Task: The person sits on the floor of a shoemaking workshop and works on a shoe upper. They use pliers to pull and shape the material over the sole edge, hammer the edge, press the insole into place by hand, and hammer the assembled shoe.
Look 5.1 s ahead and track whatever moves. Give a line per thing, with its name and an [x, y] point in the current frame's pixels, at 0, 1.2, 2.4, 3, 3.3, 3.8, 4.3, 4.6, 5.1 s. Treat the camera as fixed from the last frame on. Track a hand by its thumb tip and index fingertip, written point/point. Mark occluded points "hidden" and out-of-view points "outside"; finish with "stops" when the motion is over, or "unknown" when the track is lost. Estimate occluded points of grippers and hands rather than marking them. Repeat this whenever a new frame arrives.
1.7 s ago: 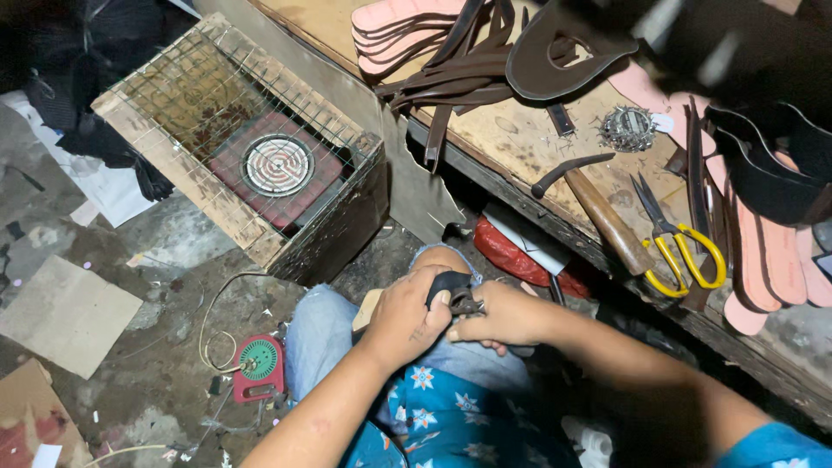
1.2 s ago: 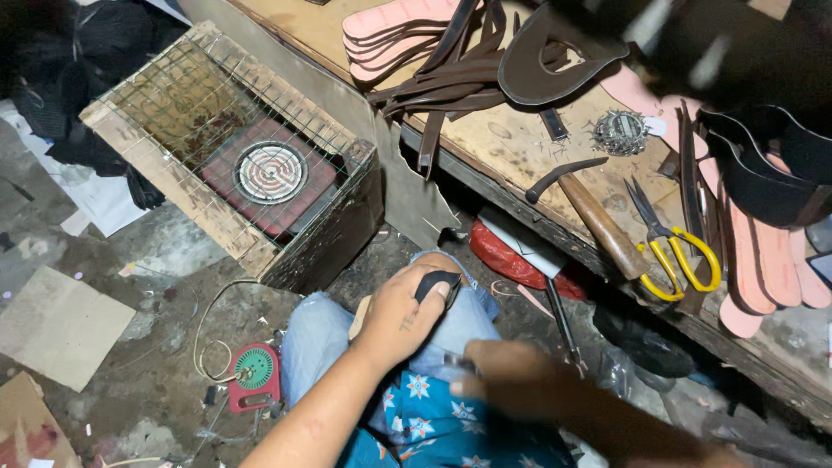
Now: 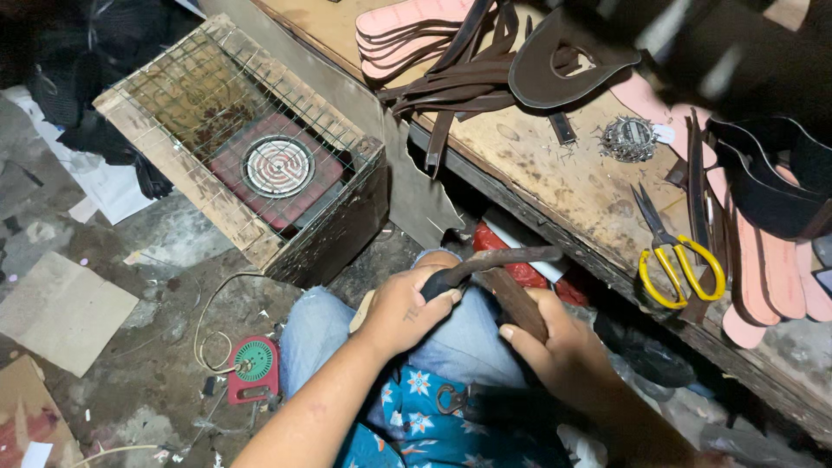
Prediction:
black shoe with pink insole on a last: [433, 286] [404, 330] [405, 338] [341, 300] [294, 314] [319, 319] [359, 361] [337, 345] [316, 323]
metal pliers with grey handles: [474, 402] [474, 402] [474, 402] [474, 402] [468, 393] [359, 387] [381, 401] [367, 369] [338, 355]
wooden-handled hammer: [515, 300] [550, 267] [393, 289] [583, 198] [580, 216] stops
left hand: [455, 297]/[452, 286] [371, 228]/[417, 247] [352, 223]/[422, 244] [343, 275]/[333, 234] [280, 285]/[265, 255] [347, 332]/[336, 284] [388, 376]/[379, 333] [363, 351]/[349, 310] [322, 329]/[311, 283]
right hand: [510, 335]/[523, 297] [509, 297]/[500, 287] [437, 314]/[461, 302] [597, 222]/[616, 180] [504, 368]/[492, 350] [414, 389]/[385, 350] [440, 399]/[428, 407] [388, 367]/[382, 352] [386, 342]/[361, 338]

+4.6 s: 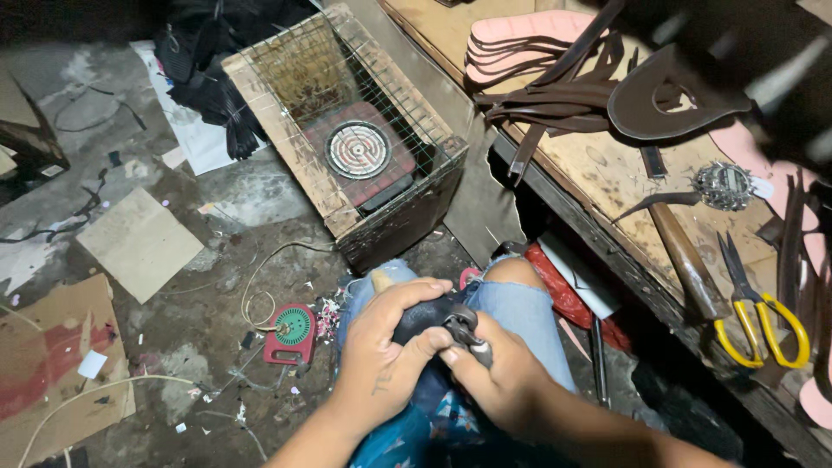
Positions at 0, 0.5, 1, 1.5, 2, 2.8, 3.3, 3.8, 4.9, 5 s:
black shoe with pink insole on a last: [420, 320] [405, 295] [460, 281] [383, 272] [385, 286] [404, 293] [371, 284] [372, 287] [363, 290] [372, 292]
metal pliers with grey handles: [471, 341] [465, 316] [498, 320] [414, 288] [412, 318] [428, 331] [391, 324] [401, 329] [393, 340] [399, 335]
left hand: [444, 331]/[437, 290] [407, 303]/[409, 257] [453, 309]/[456, 256] [398, 291]/[395, 241] [390, 294]/[394, 262] [404, 310]/[399, 274] [369, 291]/[376, 263] [373, 292]/[376, 275] [363, 297]/[359, 277] [374, 305]/[369, 282]
right hand: [451, 355]/[446, 340] [459, 330]/[431, 321] [496, 327]/[496, 276] [423, 293]/[431, 271] [457, 334]/[450, 284] [451, 339]/[458, 318] [411, 341]/[426, 309] [422, 349]/[415, 305] [414, 362]/[411, 328] [423, 355]/[415, 311]

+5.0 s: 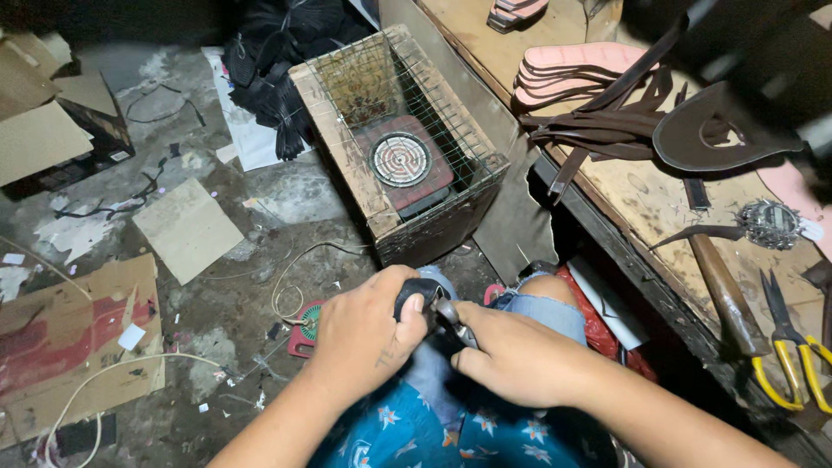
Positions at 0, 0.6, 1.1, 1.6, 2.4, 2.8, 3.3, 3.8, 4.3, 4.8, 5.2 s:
black shoe with pink insole on a last: [416, 292] [411, 293] [409, 300] [404, 293] [421, 317] [410, 307] [422, 310] [414, 303] [417, 307] [407, 308] [409, 306]
metal pliers with grey handles: [454, 328] [427, 331] [440, 338] [425, 332] [446, 362] [424, 348] [449, 352] [422, 357] [432, 351] [416, 373] [422, 355]
left hand: [419, 304]/[414, 283] [402, 295]/[410, 272] [408, 308]/[402, 288] [400, 298]/[401, 282] [416, 338]/[411, 308] [405, 314]/[400, 298] [423, 320]/[413, 303] [401, 307]/[397, 290] [412, 317]/[403, 302] [393, 308]/[394, 293] [398, 308]/[393, 292]
right hand: [458, 358]/[453, 316] [433, 369]/[450, 335] [447, 371]/[435, 343] [424, 356]/[431, 326] [456, 401]/[445, 375] [434, 380]/[425, 337] [454, 380]/[440, 363] [422, 385]/[401, 365] [427, 364]/[420, 347] [408, 394]/[385, 378] [417, 372]/[391, 365]

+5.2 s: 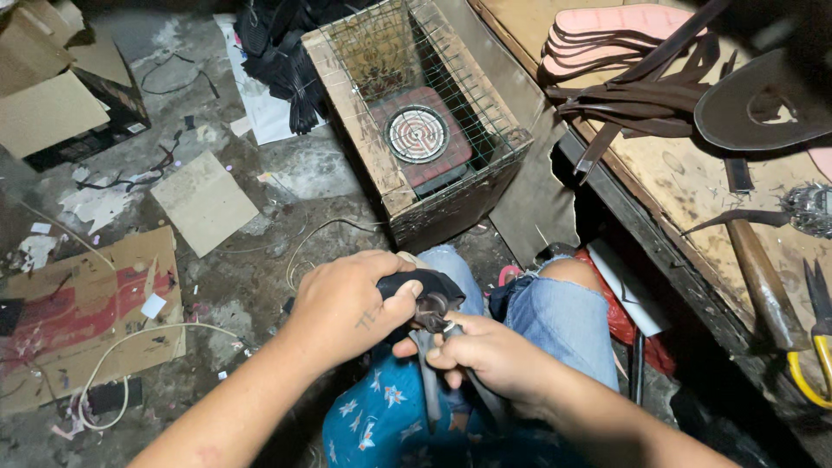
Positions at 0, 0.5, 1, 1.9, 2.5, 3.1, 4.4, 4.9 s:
black shoe with pink insole on a last: [425, 289] [426, 294] [421, 283] [469, 280] [472, 281] [478, 277] [493, 284] [491, 283]
metal pliers with grey handles: [437, 338] [451, 332] [434, 308] [457, 327] [454, 328] [483, 335] [495, 325] [510, 356]
left hand: [414, 290]/[409, 273] [414, 303]/[410, 284] [406, 290]/[384, 284] [433, 300]/[437, 272] [440, 313]/[442, 276] [448, 318]/[442, 278] [455, 321]/[456, 281] [459, 301]/[452, 271]
right hand: [431, 355]/[405, 346] [443, 352]/[432, 340] [440, 330]/[442, 312] [472, 346]/[477, 322] [468, 360]/[475, 334] [483, 346]/[483, 328] [498, 355]/[499, 346] [505, 368]/[509, 347]

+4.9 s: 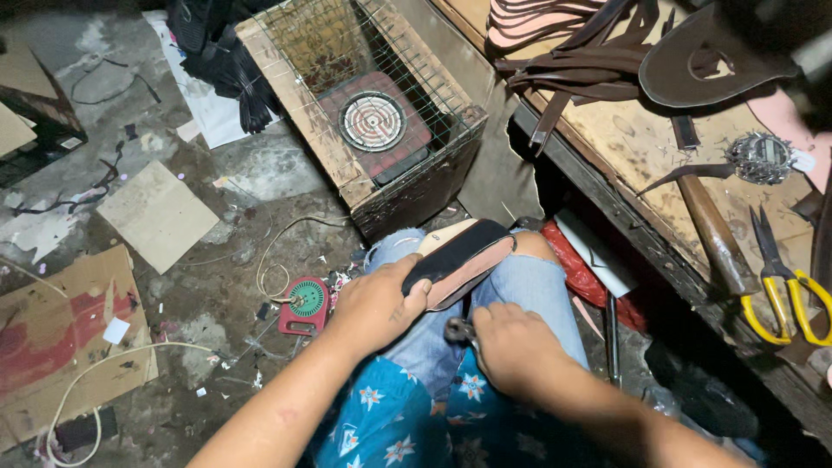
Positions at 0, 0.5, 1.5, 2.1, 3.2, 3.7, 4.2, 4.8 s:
black shoe with pink insole on a last: [455, 264] [450, 309] [435, 293] [445, 286] [374, 303] [478, 294] [472, 298] [490, 293]
metal pliers with grey handles: [465, 335] [522, 372] stops
wooden-handled hammer: [711, 226] [707, 220] [487, 292] [442, 296] [475, 275] [634, 275] [619, 304] [702, 298]
left hand: [425, 286]/[416, 256] [418, 296]/[423, 275] [400, 290]/[398, 260] [397, 284]/[395, 260] [373, 294]/[370, 255] [490, 304]/[501, 265] [490, 299]/[501, 272] [492, 310]/[507, 258]
right hand: [479, 346]/[481, 325] [692, 256]/[735, 228] [511, 342]/[520, 325] [476, 331]/[496, 320] [486, 302]/[483, 246] [610, 305]/[621, 286] [595, 344]/[610, 336] [649, 318]/[651, 305]

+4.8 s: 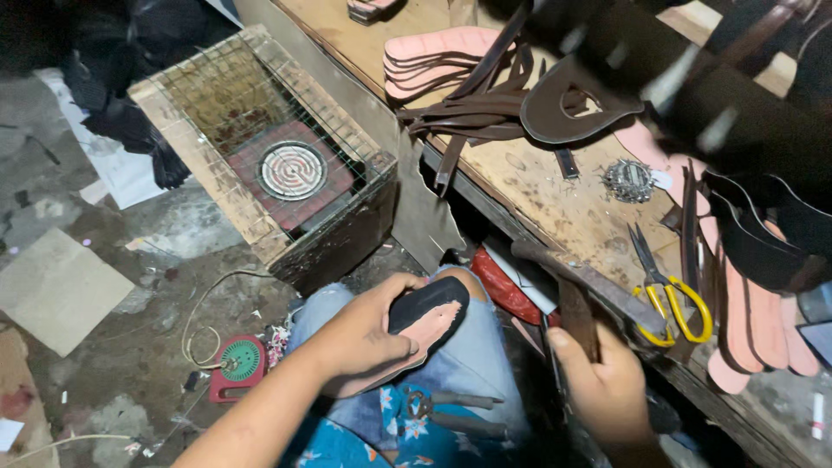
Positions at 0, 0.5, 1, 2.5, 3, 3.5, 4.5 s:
black shoe with pink insole on a last: [408, 331] [354, 338] [294, 306] [389, 319] [324, 242] [355, 285] [335, 354]
metal pliers with grey handles: [449, 411] [449, 411] [449, 411] [449, 411] [484, 406] hidden hidden
wooden-handled hammer: [577, 316] [464, 308] [576, 236] [579, 257] stops
left hand: [411, 348]/[421, 295] [357, 359]/[368, 297] [292, 298]/[274, 248] [377, 318]/[396, 302] [306, 254]/[323, 235] [339, 311]/[351, 273] [321, 315]/[325, 246]
right hand: [554, 335]/[556, 322] [487, 333]/[489, 284] [588, 250]/[598, 224] [434, 308]/[427, 273] [511, 411]/[501, 393] [440, 366]/[434, 327] [358, 302]/[349, 305]

